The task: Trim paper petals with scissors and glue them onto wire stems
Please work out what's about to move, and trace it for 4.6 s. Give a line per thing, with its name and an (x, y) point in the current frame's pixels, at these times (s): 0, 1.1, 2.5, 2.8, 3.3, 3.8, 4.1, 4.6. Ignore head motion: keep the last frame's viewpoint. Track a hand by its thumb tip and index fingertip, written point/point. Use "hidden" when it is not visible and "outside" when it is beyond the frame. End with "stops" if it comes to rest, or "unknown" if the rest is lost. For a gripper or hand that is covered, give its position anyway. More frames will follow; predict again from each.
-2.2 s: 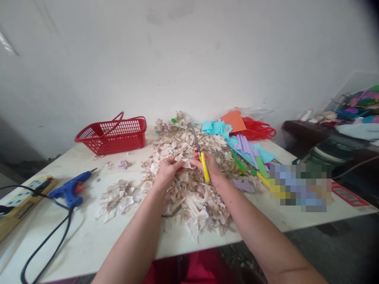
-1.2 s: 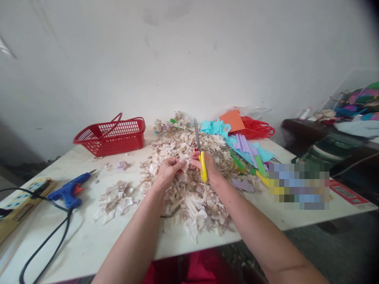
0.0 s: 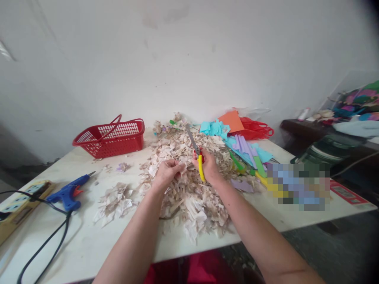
scissors with yellow and red handles: (198, 153) (193, 165) stops
pale pink paper petal: (184, 165) (166, 152) stops
left hand: (185, 165)/(182, 170) (169, 153)/(168, 157) (167, 154)/(166, 156) (166, 154)/(165, 157) (170, 155)/(167, 160) (171, 155)/(168, 159) (170, 155)/(166, 159) (167, 154)/(164, 159)
right hand: (192, 160)/(194, 156) (189, 173)/(195, 173) (186, 174)/(193, 174) (186, 174)/(194, 178) (185, 173)/(194, 180) (186, 173)/(193, 179) stops

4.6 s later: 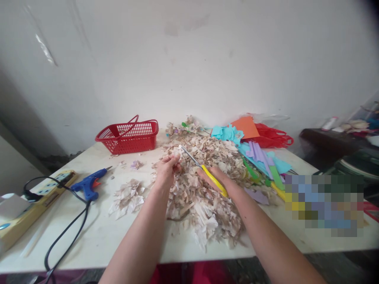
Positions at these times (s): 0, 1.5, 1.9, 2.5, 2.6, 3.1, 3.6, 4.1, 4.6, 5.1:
scissors with yellow and red handles: (203, 167) (207, 162) (204, 161) (212, 156) (213, 155) (208, 161) (202, 167) (201, 167) (200, 167) (204, 161)
pale pink paper petal: (177, 153) (179, 165) (193, 169) (196, 166) (196, 164) (179, 152) (178, 153) (178, 153) (179, 153) (182, 157)
left hand: (181, 155)/(177, 160) (184, 163)/(179, 164) (194, 172)/(190, 171) (198, 168)/(196, 171) (197, 166)/(194, 169) (180, 156)/(175, 160) (179, 155)/(174, 159) (182, 156)/(177, 160) (181, 156)/(177, 159) (187, 161)/(184, 162)
right hand: (197, 173)/(207, 181) (203, 170)/(207, 176) (198, 173)/(203, 171) (203, 165)/(205, 163) (203, 163)/(206, 164) unknown

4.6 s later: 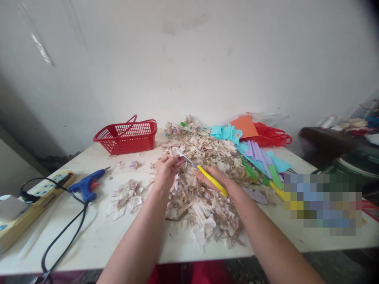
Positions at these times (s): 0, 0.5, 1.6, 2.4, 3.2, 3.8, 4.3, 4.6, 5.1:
scissors with yellow and red handles: (198, 167) (202, 161) (212, 154) (215, 154) (214, 155) (218, 155) (219, 154) (218, 154) (210, 156)
pale pink paper petal: (176, 153) (180, 157) (194, 164) (197, 166) (199, 166) (199, 165) (200, 167) (199, 167) (193, 166)
left hand: (179, 156)/(175, 159) (184, 161)/(182, 162) (195, 164)/(195, 166) (198, 165)/(196, 168) (200, 166)/(197, 169) (197, 169)/(197, 171) (200, 173)/(200, 175) (193, 159)/(197, 169) (195, 166)/(194, 168)
right hand: (196, 177)/(204, 181) (198, 171)/(206, 174) (201, 162)/(206, 165) (201, 165)/(206, 163) (201, 165)/(206, 165) (204, 162)/(207, 160) (203, 164)/(205, 161) (203, 164)/(207, 162) (202, 163)/(206, 168)

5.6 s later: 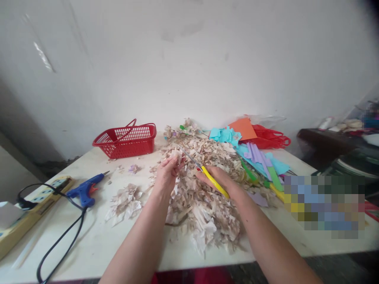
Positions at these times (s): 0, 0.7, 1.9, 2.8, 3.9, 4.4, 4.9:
scissors with yellow and red handles: (203, 169) (202, 171) (205, 164) (208, 163) (213, 158) stops
left hand: (178, 158)/(179, 156) (181, 159)/(179, 159) (180, 159)/(179, 158) (140, 174)/(136, 175) (163, 158)/(162, 156) (157, 182)/(154, 176) (172, 169)/(170, 168)
right hand: (199, 175)/(207, 180) (198, 177)/(204, 182) (200, 168)/(207, 179) (203, 166)/(206, 174) (210, 167)/(210, 166) (209, 168)/(207, 166) (207, 165)/(208, 164)

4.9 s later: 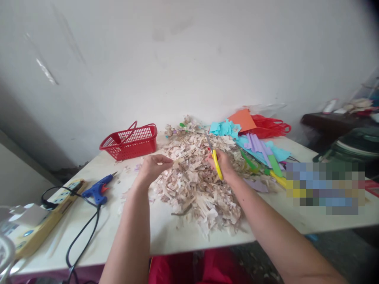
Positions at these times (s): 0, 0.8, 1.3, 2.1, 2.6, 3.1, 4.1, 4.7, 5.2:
scissors with yellow and red handles: (213, 151) (218, 148) (220, 147) (213, 153) (208, 156) (226, 143) (204, 157) (214, 149) (226, 144)
left hand: (173, 164)/(172, 163) (188, 158)/(187, 157) (184, 159)/(184, 158) (190, 160)/(190, 165) (192, 163)/(190, 168) (182, 159)/(179, 157) (180, 158)/(175, 154) (181, 160)/(178, 153) (184, 166)/(184, 158)

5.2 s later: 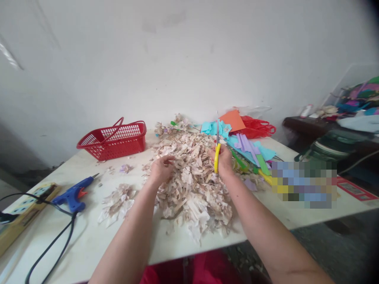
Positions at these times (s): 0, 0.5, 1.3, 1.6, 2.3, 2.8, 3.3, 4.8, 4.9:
scissors with yellow and red handles: (218, 144) (218, 144) (201, 152) (203, 151) (192, 168) (200, 156) (207, 148) (202, 155) (202, 156)
small pale paper scrap: hidden (177, 156) (187, 161) hidden hidden hidden hidden hidden hidden
left hand: (175, 166)/(175, 158) (175, 160)/(173, 154) (183, 162)/(181, 157) (181, 159)/(180, 157) (174, 174)/(171, 176) (175, 166)/(173, 169) (182, 163)/(179, 168) (189, 165)/(188, 164) (188, 165)/(184, 162)
right hand: (209, 150)/(213, 149) (208, 151)/(211, 148) (191, 161)/(195, 160) (192, 161)/(197, 158) (188, 177)/(187, 171) (194, 163)/(196, 159) (198, 158)/(202, 155) (194, 160)/(196, 157) (193, 160)/(196, 157)

